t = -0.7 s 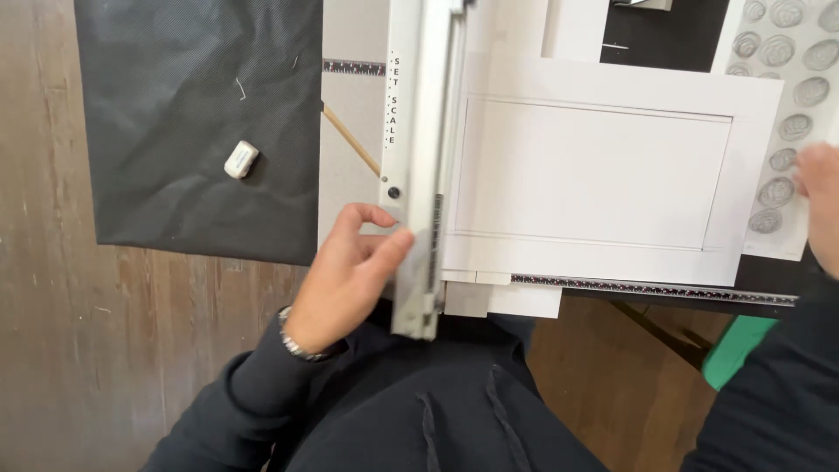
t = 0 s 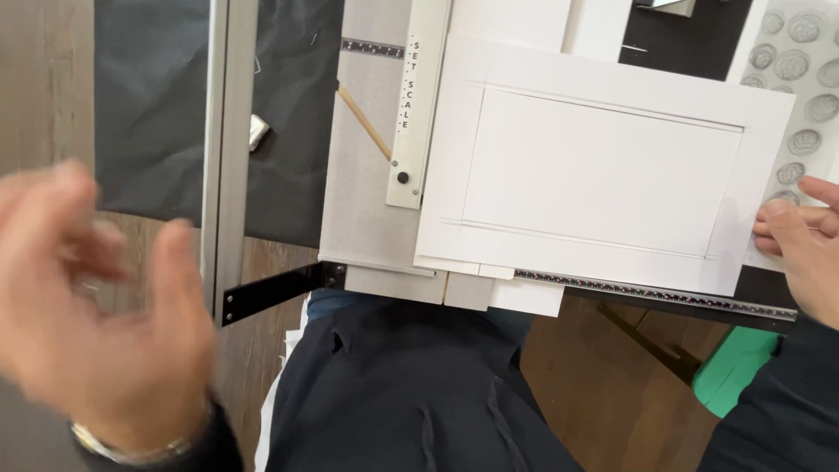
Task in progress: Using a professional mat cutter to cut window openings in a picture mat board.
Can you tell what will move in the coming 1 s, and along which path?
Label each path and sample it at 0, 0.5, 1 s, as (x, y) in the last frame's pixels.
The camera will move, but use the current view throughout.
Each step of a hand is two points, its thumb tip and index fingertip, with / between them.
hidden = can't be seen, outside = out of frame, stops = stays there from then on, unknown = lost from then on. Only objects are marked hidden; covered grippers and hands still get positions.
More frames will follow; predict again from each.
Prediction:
white mat board frame: (604, 172) (599, 169) (608, 145)
left hand: (227, 222)/(146, 168) (434, 247)/(402, 194) (413, 191)/(407, 138)
right hand: (783, 210)/(815, 187) (789, 207)/(795, 199) (795, 201)/(785, 190)

